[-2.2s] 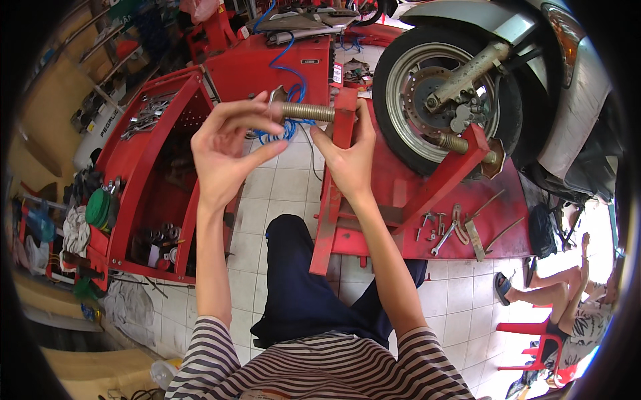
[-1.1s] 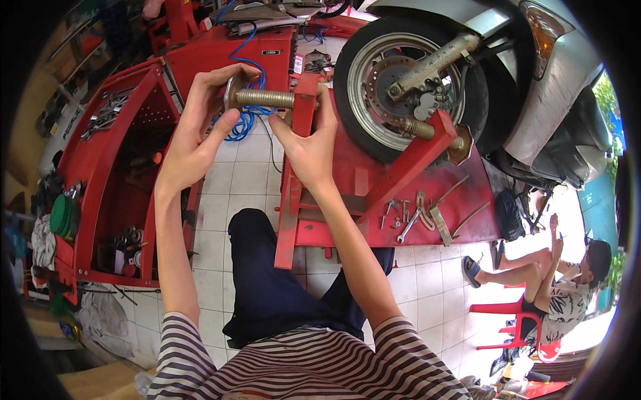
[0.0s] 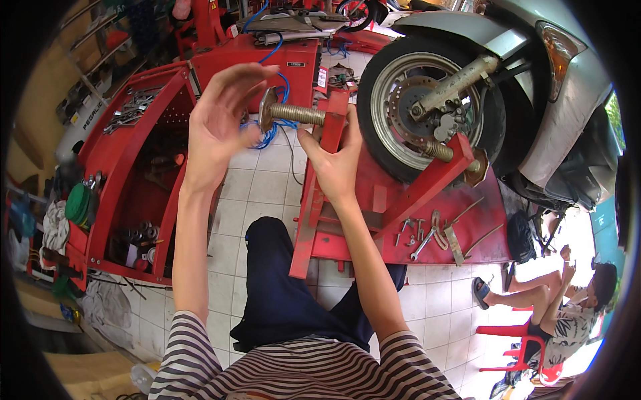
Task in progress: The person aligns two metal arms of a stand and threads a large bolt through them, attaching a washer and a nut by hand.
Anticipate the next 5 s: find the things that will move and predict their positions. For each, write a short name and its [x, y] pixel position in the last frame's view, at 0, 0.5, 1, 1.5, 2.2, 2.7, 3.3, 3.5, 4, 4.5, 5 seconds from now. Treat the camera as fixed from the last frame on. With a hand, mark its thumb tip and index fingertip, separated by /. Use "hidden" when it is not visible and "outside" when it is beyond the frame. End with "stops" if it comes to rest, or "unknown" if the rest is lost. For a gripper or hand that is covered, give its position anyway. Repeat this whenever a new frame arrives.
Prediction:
left hand: [266, 100]/[270, 78] [267, 93]/[284, 90] [236, 78]/[258, 81] [265, 76]/[287, 104] [219, 84]/[242, 85] [263, 84]/[285, 109] [261, 102]/[264, 75] [255, 80]/[280, 105] [265, 137]/[256, 117] [265, 77]/[291, 111] [282, 137]/[287, 96]

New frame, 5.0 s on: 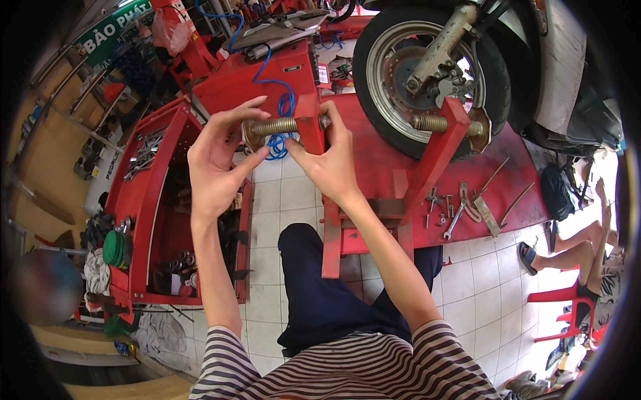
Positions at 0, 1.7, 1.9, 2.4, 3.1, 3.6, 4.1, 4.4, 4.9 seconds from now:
left hand: [269, 152]/[260, 114] [234, 112]/[255, 115] [246, 123]/[265, 111] [251, 153]/[232, 120] [265, 150]/[250, 100] [257, 155]/[246, 125] [248, 115]/[265, 107] [242, 147]/[218, 117] [259, 156]/[249, 113]

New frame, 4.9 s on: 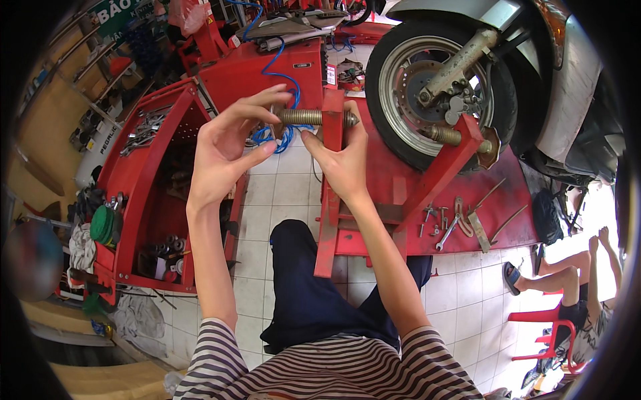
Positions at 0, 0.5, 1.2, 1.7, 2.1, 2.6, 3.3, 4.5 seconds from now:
left hand: [279, 144]/[275, 99] [281, 120]/[289, 101] [280, 124]/[282, 108] [252, 90]/[257, 90] [277, 104]/[286, 96] [281, 148]/[276, 134] [247, 113]/[255, 108] [273, 107]/[277, 84]

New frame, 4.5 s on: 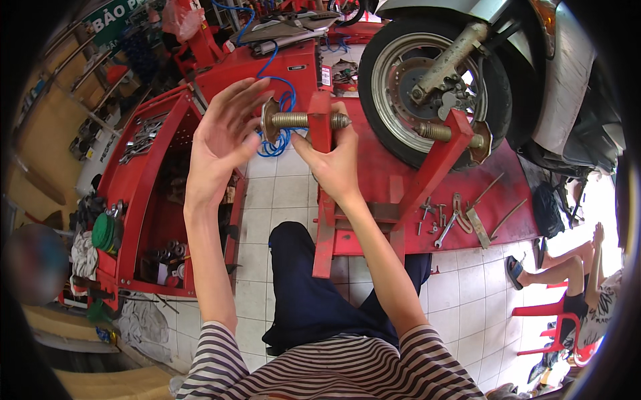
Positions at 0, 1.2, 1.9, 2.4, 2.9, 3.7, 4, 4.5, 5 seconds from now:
left hand: [259, 112]/[263, 89] [259, 105]/[270, 102] [267, 139]/[268, 105] [265, 151]/[260, 124] [271, 115]/[281, 95] [255, 109]/[258, 104] [281, 128]/[283, 101] [253, 100]/[273, 107] [257, 113]/[261, 90]

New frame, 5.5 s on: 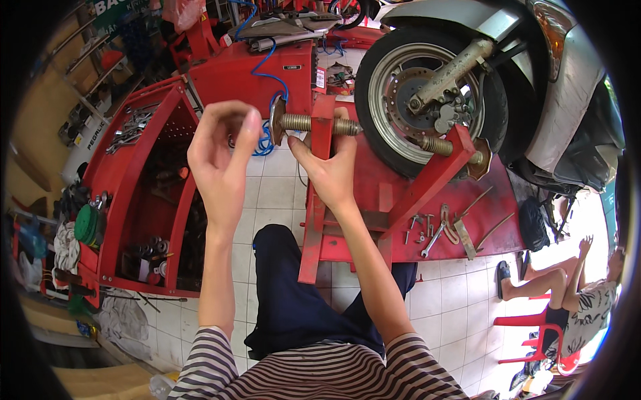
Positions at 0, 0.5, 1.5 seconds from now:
left hand: [256, 115]/[258, 108] [281, 138]/[290, 119] [276, 103]/[286, 122]

